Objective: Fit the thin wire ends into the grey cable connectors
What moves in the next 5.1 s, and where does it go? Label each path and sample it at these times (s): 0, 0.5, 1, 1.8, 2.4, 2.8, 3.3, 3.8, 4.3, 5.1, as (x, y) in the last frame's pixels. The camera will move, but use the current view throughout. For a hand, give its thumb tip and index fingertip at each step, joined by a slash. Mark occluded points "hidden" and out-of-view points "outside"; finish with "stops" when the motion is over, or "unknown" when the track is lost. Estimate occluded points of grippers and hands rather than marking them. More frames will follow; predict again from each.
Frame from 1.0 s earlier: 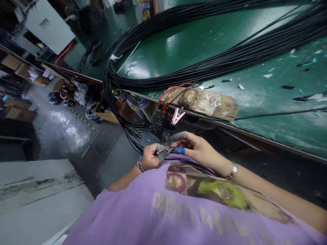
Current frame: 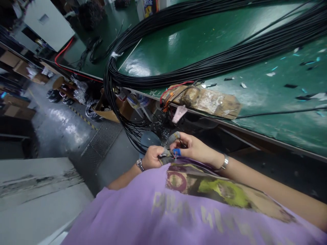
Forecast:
small black snips: (182, 144) (181, 142) hidden hidden (183, 138) (186, 136) (191, 133) (195, 129) (187, 124) (190, 129)
black cable with stripped end: (163, 157) (163, 155) (165, 157) (166, 157) (164, 151) (161, 146) (163, 148) (156, 136) (159, 123) (160, 126)
left hand: (176, 166)/(166, 160) (176, 163)/(168, 158) (176, 160)/(167, 158) (171, 156)/(163, 159) (173, 154)/(165, 153) (161, 147)/(160, 151) (174, 157)/(166, 154) (170, 143)/(165, 141) (172, 128)/(167, 127) (172, 130)/(166, 129)
right hand: (171, 153)/(172, 145) (173, 152)/(169, 141) (178, 144)/(175, 141) (175, 150)/(170, 146) (173, 143)/(174, 141) (171, 147)/(162, 143) (172, 153)/(173, 155) (188, 114)/(187, 131) (181, 109)/(177, 119) (187, 113)/(180, 127)

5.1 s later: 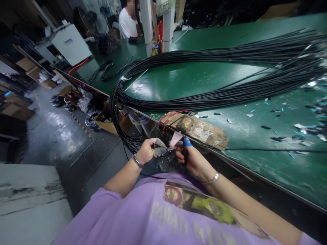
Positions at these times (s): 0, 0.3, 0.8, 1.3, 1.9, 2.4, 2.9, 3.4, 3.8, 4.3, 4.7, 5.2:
small black snips: (185, 154) (185, 162) (174, 167) (207, 175) (207, 173) (187, 168) (191, 172) hidden hidden hidden hidden hidden
black cable with stripped end: (158, 146) (149, 151) (156, 168) (148, 159) hidden hidden hidden hidden hidden hidden hidden hidden
black cable with stripped end: hidden hidden hidden hidden hidden (173, 172) (172, 174) (171, 170) (171, 169) (169, 167) (162, 167) (158, 164)
left hand: (169, 152)/(164, 150) (154, 153)/(154, 154) (164, 169)/(159, 168) (156, 155)/(158, 156) (174, 177)/(172, 160) (184, 185)/(180, 167) (179, 178)/(172, 182) (166, 172)/(169, 171) (164, 173)/(169, 171) (164, 170)/(166, 171) (165, 169)/(157, 172) (159, 168)/(152, 169)
right hand: (184, 138)/(177, 150) (178, 149)/(173, 157) (162, 173)/(166, 171) (192, 175)/(194, 175) (192, 173)/(191, 167) (175, 174)/(176, 172) (179, 174)/(180, 176) (178, 181)/(175, 181) (177, 176)/(180, 184) (175, 175)/(178, 182) (168, 175)/(165, 177) (164, 167)/(162, 165)

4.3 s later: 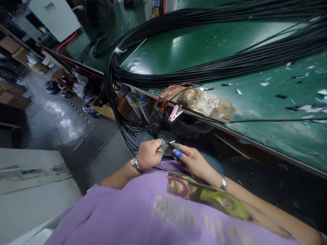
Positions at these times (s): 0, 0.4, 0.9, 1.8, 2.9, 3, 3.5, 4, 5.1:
small black snips: hidden hidden hidden hidden hidden hidden (178, 132) (173, 139) (182, 135)
black cable with stripped end: (167, 144) (159, 144) (155, 142) (162, 147) (160, 143) (161, 145) (160, 142) (161, 145) (163, 142)
left hand: (161, 148)/(163, 149) (162, 146)/(154, 149) (156, 146)/(149, 147) (167, 152)/(160, 153) (165, 145)/(158, 149) (165, 148)/(159, 151) (168, 145)/(162, 148) (171, 146)/(163, 149) (172, 144)/(165, 147)
right hand: (172, 150)/(175, 158) (165, 151)/(162, 154) (161, 143)/(159, 142) (166, 141)/(173, 146) (166, 139)/(169, 141) (164, 140)/(170, 145) (169, 134)/(170, 139) (167, 144)/(171, 146) (169, 138)/(173, 140)

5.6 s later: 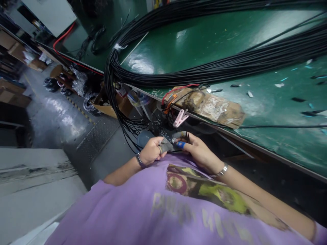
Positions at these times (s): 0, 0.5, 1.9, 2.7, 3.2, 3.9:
black cable with stripped end: (168, 144) (168, 145) (171, 155) (168, 154) (163, 143) (163, 145)
left hand: (175, 145)/(166, 150) (174, 146)/(166, 151) (169, 157)/(167, 159) (177, 160)/(166, 160) (165, 140)/(161, 148) (166, 142)/(163, 149)
right hand: (176, 142)/(176, 139) (173, 145)/(178, 144) (181, 151)/(182, 148) (172, 150)/(176, 147) (170, 146)/(168, 134) (173, 146)/(167, 137)

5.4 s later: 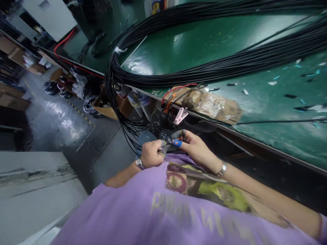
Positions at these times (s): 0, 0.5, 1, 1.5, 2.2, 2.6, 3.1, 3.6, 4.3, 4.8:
small black snips: (183, 136) (186, 135) (183, 137) (184, 137) (182, 141) (181, 145) (191, 131) (185, 126) (186, 128) (182, 135)
black cable with stripped end: (165, 146) (164, 146) (164, 145) (165, 147) (165, 145) (166, 152) (158, 137) (160, 124) (161, 126) (163, 144)
left hand: (165, 146)/(165, 148) (165, 146)/(165, 148) (166, 146)/(165, 148) (167, 148)/(165, 150) (169, 143)/(165, 151) (174, 159)/(164, 161) (169, 141)/(163, 142) (172, 129)/(167, 129) (173, 132)/(168, 133) (171, 148)/(165, 150)
right hand: (172, 142)/(175, 138) (173, 141)/(176, 137) (173, 143)/(175, 138) (172, 144)/(173, 138) (170, 146)/(171, 146) (175, 156)/(176, 155) (184, 120)/(181, 133) (186, 108)/(176, 121) (188, 110)/(178, 123) (171, 141)/(176, 146)

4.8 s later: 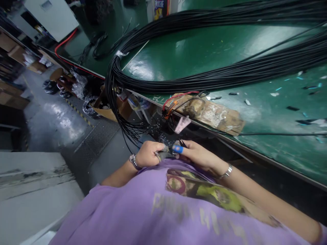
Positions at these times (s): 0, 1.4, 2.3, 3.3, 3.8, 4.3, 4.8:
black cable with stripped end: (163, 151) (165, 148) (160, 142) (163, 146) (163, 146) (161, 149) (159, 150)
left hand: (171, 155)/(165, 157) (172, 151)/(165, 154) (164, 142)/(161, 147) (162, 149)/(163, 148) (162, 147)/(163, 147) (165, 150)/(158, 153) (161, 148)/(154, 155)
right hand: (172, 149)/(176, 154) (169, 147)/(176, 147) (174, 149)/(174, 149) (172, 151)/(168, 154) (171, 150)/(167, 153) (170, 154)/(171, 160) (169, 156)/(167, 159)

